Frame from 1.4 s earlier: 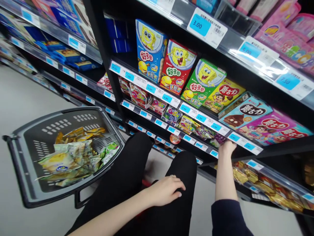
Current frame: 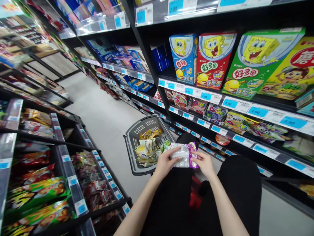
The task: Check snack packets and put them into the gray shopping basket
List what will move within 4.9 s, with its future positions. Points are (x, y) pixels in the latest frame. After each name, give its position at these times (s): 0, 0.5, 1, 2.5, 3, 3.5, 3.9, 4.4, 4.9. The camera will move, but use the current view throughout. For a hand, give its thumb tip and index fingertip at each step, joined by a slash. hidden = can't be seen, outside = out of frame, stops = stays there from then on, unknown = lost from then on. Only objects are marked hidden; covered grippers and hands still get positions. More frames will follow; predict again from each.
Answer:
purple grape gummy packet: (184, 156) (177, 162) (183, 166) (181, 166) (181, 164) (180, 166) (181, 165) (182, 167) (181, 161)
left hand: (179, 158)/(179, 149) (171, 160)/(172, 159) (173, 164)/(173, 166) (167, 167)/(167, 169) (172, 166)/(172, 165) (170, 167)/(168, 160) (170, 162)/(169, 162) (171, 163)/(164, 170) (163, 164)/(166, 163)
right hand: (190, 158)/(188, 152) (185, 159)/(183, 162) (190, 159)/(191, 164) (187, 158)/(189, 162) (189, 159)/(192, 163) (188, 160)/(191, 164) (190, 159)/(192, 159) (190, 161)/(196, 164) (195, 162)/(193, 161)

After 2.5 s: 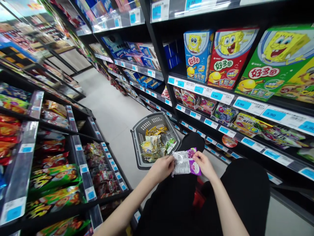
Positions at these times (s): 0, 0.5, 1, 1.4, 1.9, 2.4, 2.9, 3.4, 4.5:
left hand: (172, 163)/(173, 165) (178, 162)/(177, 161) (175, 163)/(174, 156) (175, 158)/(174, 158) (177, 159)/(169, 165) (169, 159)/(172, 158) (172, 161)/(170, 153) (177, 163)/(174, 162) (176, 164)/(175, 163)
right hand: (192, 156)/(194, 160) (195, 156)/(197, 161) (193, 157)/(196, 162) (195, 157)/(197, 157) (196, 159)/(201, 163) (201, 161)/(199, 159) (198, 157)/(198, 151) (199, 157)/(200, 155) (195, 160)/(199, 161)

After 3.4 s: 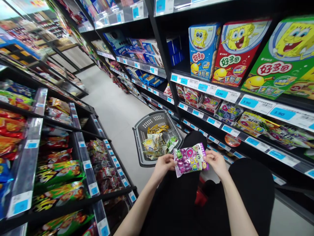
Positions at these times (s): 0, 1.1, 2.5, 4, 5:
purple grape gummy packet: (190, 159) (189, 162) hidden (169, 146) (169, 146)
purple grape gummy packet: hidden hidden hidden (223, 179) (219, 186)
right hand: (202, 156)/(203, 155) (198, 159)/(201, 160) (290, 136)/(289, 135) (237, 187)/(234, 180) (238, 186)/(235, 191)

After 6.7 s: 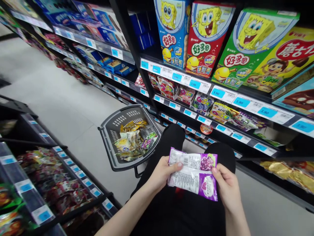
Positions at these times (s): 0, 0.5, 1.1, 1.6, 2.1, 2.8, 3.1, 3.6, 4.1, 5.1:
purple grape gummy packet: (193, 174) (200, 178) (187, 170) (160, 150) (171, 176) (178, 180) (164, 165) (138, 143) (147, 143) (145, 144)
left hand: (184, 165)/(186, 163) (178, 163)/(169, 180) (167, 163)/(169, 149) (142, 147)/(140, 150) (129, 196)/(137, 188) (169, 216)/(178, 217) (136, 175)/(141, 175) (142, 144)/(140, 142) (152, 145)/(151, 143) (210, 163)/(212, 163)
right hand: (211, 169)/(211, 178) (217, 178)/(217, 181) (205, 186)/(203, 180) (173, 155)/(176, 150) (195, 164)/(193, 164) (178, 152)/(185, 146) (180, 145)/(181, 145) (206, 160)/(205, 161) (235, 146)/(232, 148) (272, 131)/(269, 131)

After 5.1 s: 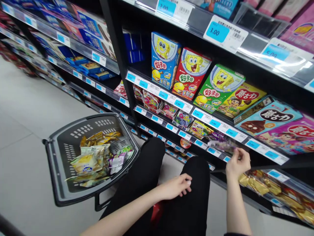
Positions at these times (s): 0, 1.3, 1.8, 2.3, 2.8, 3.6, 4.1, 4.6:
purple grape gummy packet: (222, 146) (195, 175) (193, 175) (193, 176) (192, 179) (195, 178) (193, 178) (190, 177)
left hand: (191, 182)/(192, 181) (186, 176)/(188, 168) (185, 172)/(188, 171) (186, 172)/(185, 176) (185, 174)/(184, 177) (181, 173)/(183, 175) (181, 166)/(177, 163) (183, 168)/(184, 168)
right hand: (237, 149)/(235, 149) (202, 181)/(202, 176) (202, 174)/(201, 177) (203, 175)/(202, 180) (204, 175)/(204, 181) (208, 174)/(207, 180) (205, 176)/(208, 174) (203, 177)/(204, 172)

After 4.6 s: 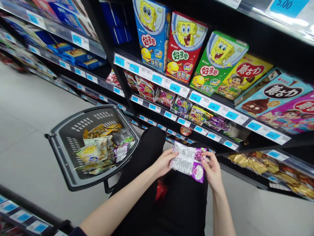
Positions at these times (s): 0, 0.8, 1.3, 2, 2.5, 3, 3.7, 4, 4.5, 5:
purple grape gummy packet: (188, 161) (186, 156) (186, 156) (187, 157) (189, 161) (195, 161) (189, 158) (187, 157) (124, 131) (122, 151)
left hand: (181, 153)/(182, 153) (180, 149)/(181, 149) (180, 149)/(181, 149) (178, 148)/(180, 153) (182, 156)/(172, 162) (182, 161)/(186, 157) (179, 151)/(177, 154) (176, 147)/(175, 150) (113, 135)/(114, 136) (118, 160)/(115, 157)
right hand: (201, 160)/(202, 156) (197, 164)/(200, 152) (200, 159)/(199, 157) (201, 159)/(200, 160) (203, 160)/(204, 164) (212, 164)/(211, 163) (200, 161)/(203, 159) (199, 159)/(201, 158) (200, 165)/(199, 164) (197, 163)/(197, 163)

